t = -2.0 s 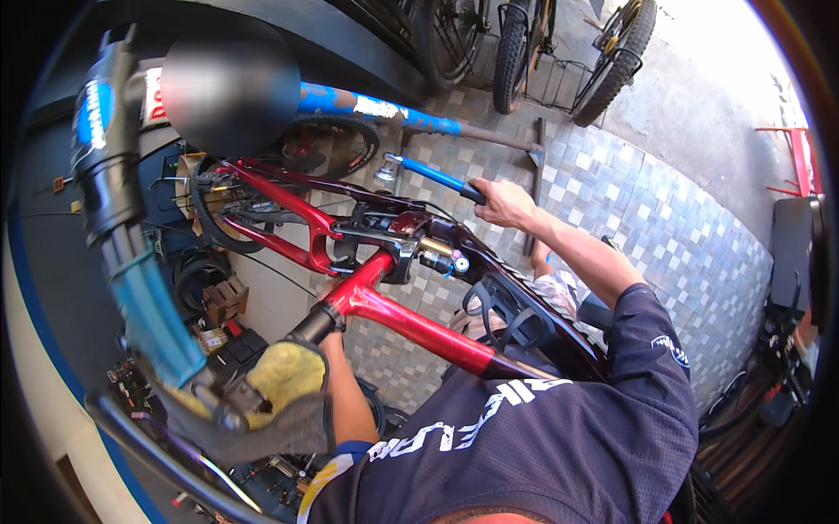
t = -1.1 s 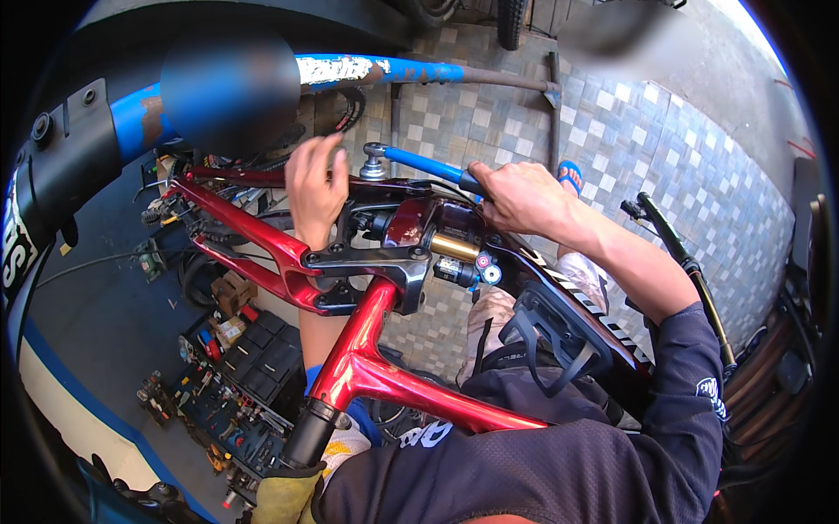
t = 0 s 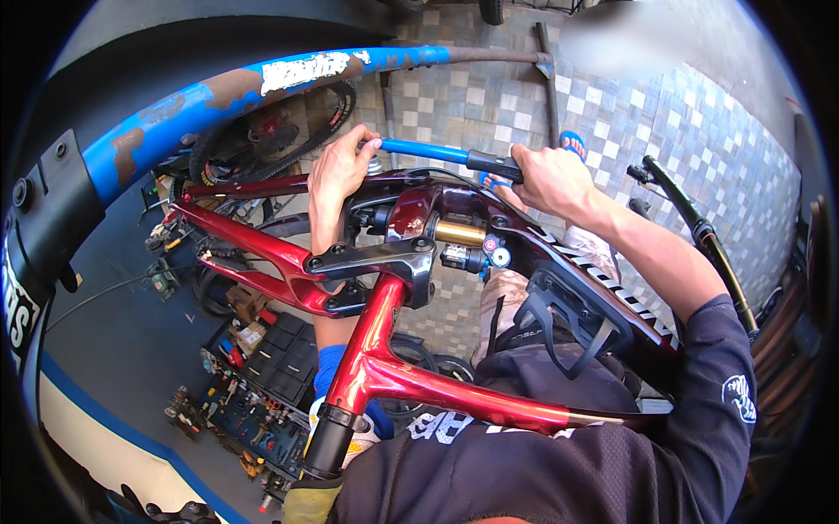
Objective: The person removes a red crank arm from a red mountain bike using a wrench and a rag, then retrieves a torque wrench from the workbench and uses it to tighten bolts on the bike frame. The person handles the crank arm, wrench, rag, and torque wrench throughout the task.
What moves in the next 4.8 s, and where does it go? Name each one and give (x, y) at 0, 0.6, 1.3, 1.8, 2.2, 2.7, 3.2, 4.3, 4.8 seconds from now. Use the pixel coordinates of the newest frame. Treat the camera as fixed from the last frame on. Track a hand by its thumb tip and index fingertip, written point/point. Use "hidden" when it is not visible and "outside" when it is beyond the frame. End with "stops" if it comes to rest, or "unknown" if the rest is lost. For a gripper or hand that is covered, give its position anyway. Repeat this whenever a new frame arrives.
blue and black torque wrench with socket: (448, 155) (450, 148) (439, 170) (448, 165) (448, 130) (454, 145) (461, 121) hidden (537, 492)
left hand: (378, 140)/(371, 139) (379, 146)/(373, 142) (374, 138)/(362, 147) (375, 138)/(363, 148) (375, 132)/(362, 143) (376, 133)/(364, 142) (333, 128)/(328, 115) (418, 277)/(424, 266) (448, 517)/(460, 482)
right hand: (521, 185)/(530, 167) (514, 165)/(514, 149) (513, 210)/(508, 179) (518, 196)/(514, 169) (504, 146)/(497, 129) (517, 172)/(509, 151) (506, 149)/(513, 140) unknown

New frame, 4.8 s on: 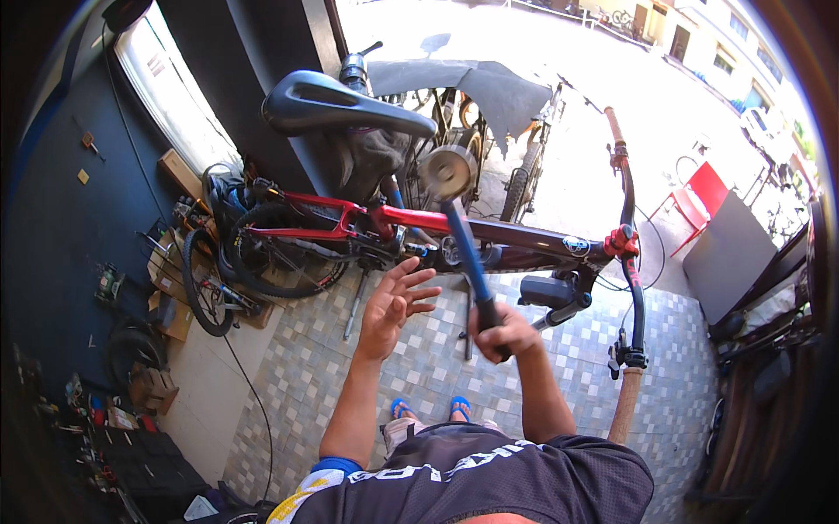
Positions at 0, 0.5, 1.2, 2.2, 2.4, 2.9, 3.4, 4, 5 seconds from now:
blue and black torque wrench with socket: (472, 262) (349, 389) (418, 393) (295, 465) (272, 492) outside (174, 523) (149, 521) (126, 513)
small black wrench end cap: (461, 337) (461, 337) (462, 334) (325, 423) (290, 455) (233, 493) (185, 486) hidden hidden
left hand: (398, 301)/(414, 262) (335, 366)/(351, 378) (408, 382)/(417, 391) (267, 481)/(277, 475) (250, 506)/(259, 500) outside outside (143, 516)/(148, 515) outside
right hand: (480, 339)/(477, 336) (398, 402)/(403, 399) (467, 335)/(463, 331) (337, 426)/(324, 418) (304, 459)/(289, 451) (244, 494)/(230, 487) (195, 494)/(184, 487) (163, 516)/(167, 514) (129, 515)/(126, 509)

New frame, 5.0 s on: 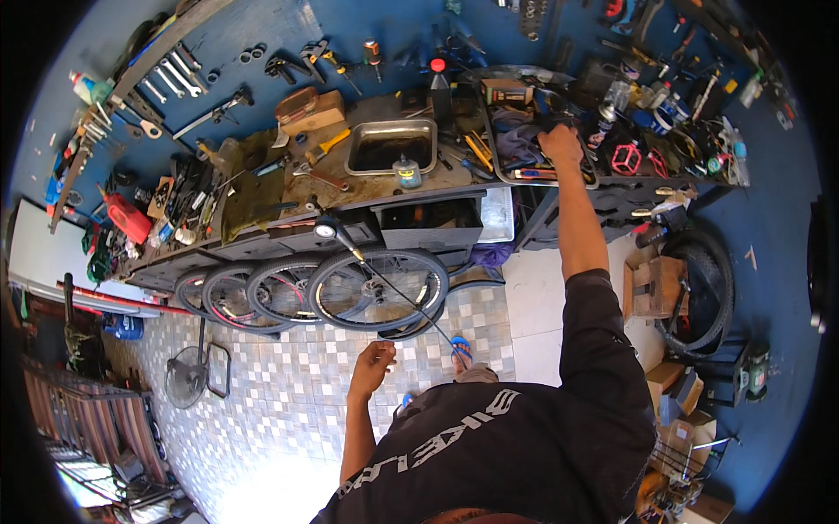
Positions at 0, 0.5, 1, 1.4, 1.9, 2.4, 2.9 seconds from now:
left hand: (393, 349)/(392, 346) (352, 408)/(351, 400) outside outside outside outside outside
right hand: (543, 134)/(558, 133) (413, 230)/(416, 204) outside outside outside outside outside

